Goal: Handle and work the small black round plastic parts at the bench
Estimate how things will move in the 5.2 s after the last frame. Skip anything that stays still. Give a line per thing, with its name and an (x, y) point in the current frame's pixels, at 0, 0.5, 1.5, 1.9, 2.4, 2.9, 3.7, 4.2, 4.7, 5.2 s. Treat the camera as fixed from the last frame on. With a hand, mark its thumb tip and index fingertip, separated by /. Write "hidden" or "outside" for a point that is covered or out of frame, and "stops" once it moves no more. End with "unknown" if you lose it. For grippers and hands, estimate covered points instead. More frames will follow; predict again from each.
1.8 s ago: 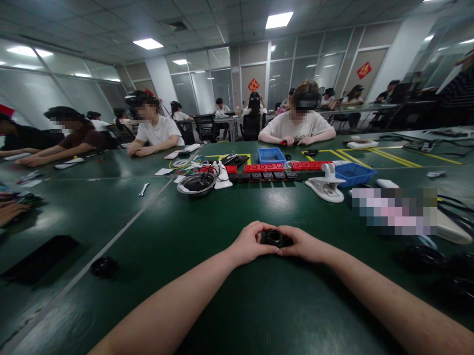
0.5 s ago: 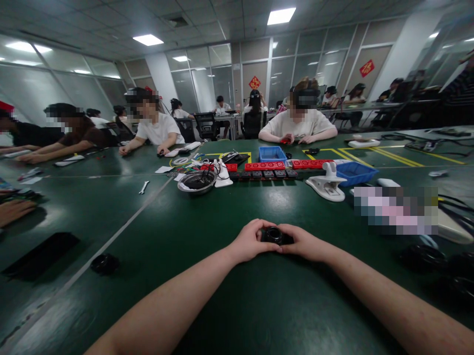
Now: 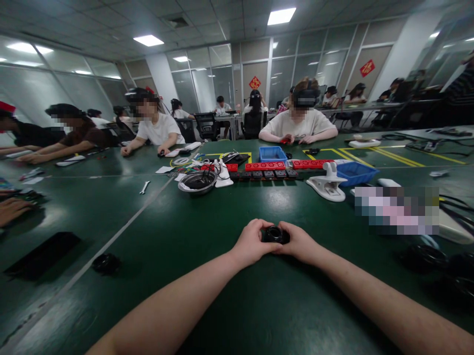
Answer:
right hand: (274, 249)/(280, 239) (274, 253)/(271, 234) (277, 252)/(278, 240) (270, 245)/(277, 237) (280, 250)/(272, 240) (279, 251)/(273, 241) (274, 245)/(280, 238) (281, 251)/(270, 240) (281, 251)/(270, 239) (275, 250)/(278, 238)

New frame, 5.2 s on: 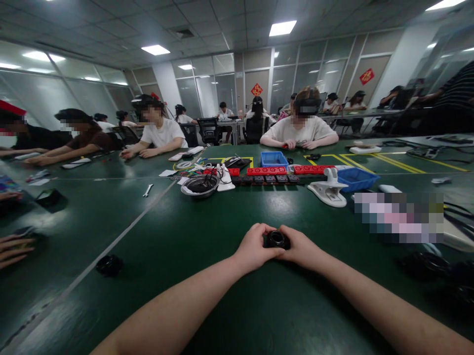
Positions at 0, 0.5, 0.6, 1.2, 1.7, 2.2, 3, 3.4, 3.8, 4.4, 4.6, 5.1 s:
right hand: (276, 255)/(279, 243) (281, 258)/(269, 240) (283, 257)/(271, 243) (284, 256)/(274, 245) (275, 250)/(282, 242) (283, 259)/(273, 244) (283, 258)/(277, 246) (274, 253)/(279, 242) (284, 257)/(274, 245) (284, 256)/(274, 244) (284, 256)/(275, 245) (275, 253)/(282, 244)

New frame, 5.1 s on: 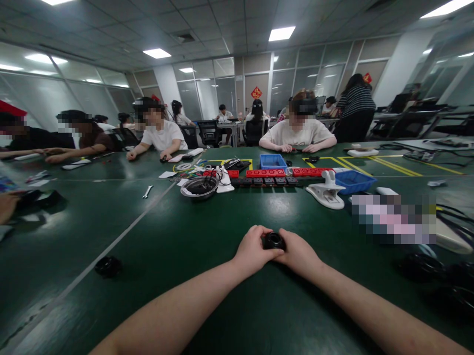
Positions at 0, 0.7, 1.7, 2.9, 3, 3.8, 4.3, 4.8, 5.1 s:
black threaded plastic fitting: (273, 241) (274, 242) (275, 241) (275, 244) (276, 244) (272, 240) (270, 242) (262, 236) (262, 236)
black plastic ring nut: (275, 242) (276, 243) (276, 241) (276, 244) (277, 245) (273, 239) (274, 240) (285, 227) (286, 234)
left hand: (281, 254)/(272, 236) (283, 258)/(276, 238) (281, 253)/(275, 234) (282, 260)/(278, 238) (283, 260)/(277, 238) (282, 257)/(277, 233) (279, 257)/(270, 243) (273, 245)/(264, 231) (274, 246)/(262, 230)
right hand: (273, 255)/(279, 246) (279, 258)/(271, 247) (274, 254)/(280, 245) (279, 260)/(275, 247) (278, 261)/(278, 249) (276, 243)/(274, 227) (272, 250)/(270, 232) (282, 233)/(285, 224) (280, 241)/(283, 220)

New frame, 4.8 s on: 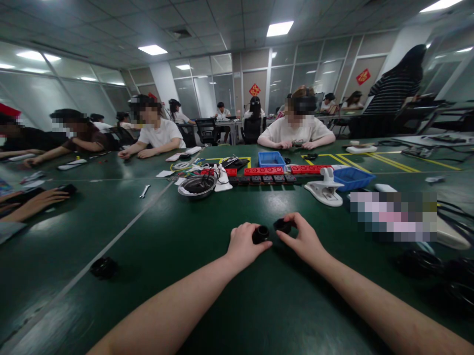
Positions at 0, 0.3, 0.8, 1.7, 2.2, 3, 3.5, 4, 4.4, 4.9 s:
black threaded plastic fitting: (260, 235) (260, 235) (276, 256) (418, 293) outside outside stops
black plastic ring nut: (283, 226) (285, 232) (284, 231) (284, 231) (284, 231) (284, 231) (323, 298) (471, 314) outside outside
left hand: (271, 243)/(263, 230) (272, 245)/(260, 229) (290, 273)/(270, 253) (301, 323)/(288, 280) (299, 323)/(288, 280) (297, 320)/(286, 278) (292, 313)/(278, 284) (295, 298)/(283, 282) (296, 293)/(284, 280) (295, 289)/(283, 279)
right hand: (281, 232)/(284, 222) (278, 239)/(282, 218) (294, 242)/(295, 241) unknown

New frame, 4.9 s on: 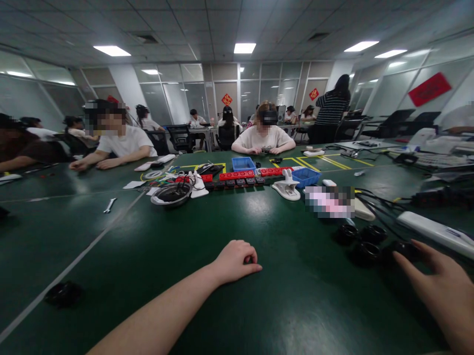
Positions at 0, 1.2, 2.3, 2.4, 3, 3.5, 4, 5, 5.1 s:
black plastic ring nut: (406, 251) (396, 254) hidden hidden hidden hidden hidden hidden hidden
black round fitting with nut: (64, 294) (64, 294) (62, 294) (68, 287) (246, 229) (250, 229) (251, 228) (250, 234) (250, 234)
left hand: (262, 270)/(254, 265) (259, 260)/(253, 264) (82, 285)/(63, 291) (89, 280)/(72, 287) (257, 238)/(244, 232) (254, 238)/(243, 210) (254, 235)/(253, 222) (258, 244)/(255, 229) (258, 246)/(256, 228)
right hand: (395, 252)/(410, 242) (323, 253)/(325, 262) (249, 258)/(259, 268) (250, 259)/(259, 268) (263, 234)/(272, 245) (264, 215)/(258, 214) (254, 239)/(250, 233) (255, 246)/(249, 236) (256, 245)/(248, 237)

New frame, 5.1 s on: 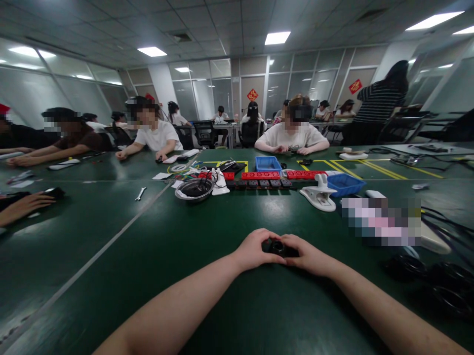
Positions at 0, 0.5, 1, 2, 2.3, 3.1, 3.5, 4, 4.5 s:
left hand: (285, 264)/(283, 241) (282, 259)/(282, 243) (285, 254)/(276, 240) (284, 258)/(281, 242) (287, 260)/(280, 243) (285, 257)/(280, 241) (286, 257)/(281, 242) (286, 257)/(282, 240) (284, 252)/(277, 238)
right hand: (283, 261)/(273, 248) (282, 260)/(275, 252) (276, 254)/(284, 251) (282, 258)/(278, 254) (281, 259)/(286, 253) (281, 259)/(276, 250) (281, 257)/(279, 252) (282, 257)/(280, 252) (277, 253)/(283, 249)

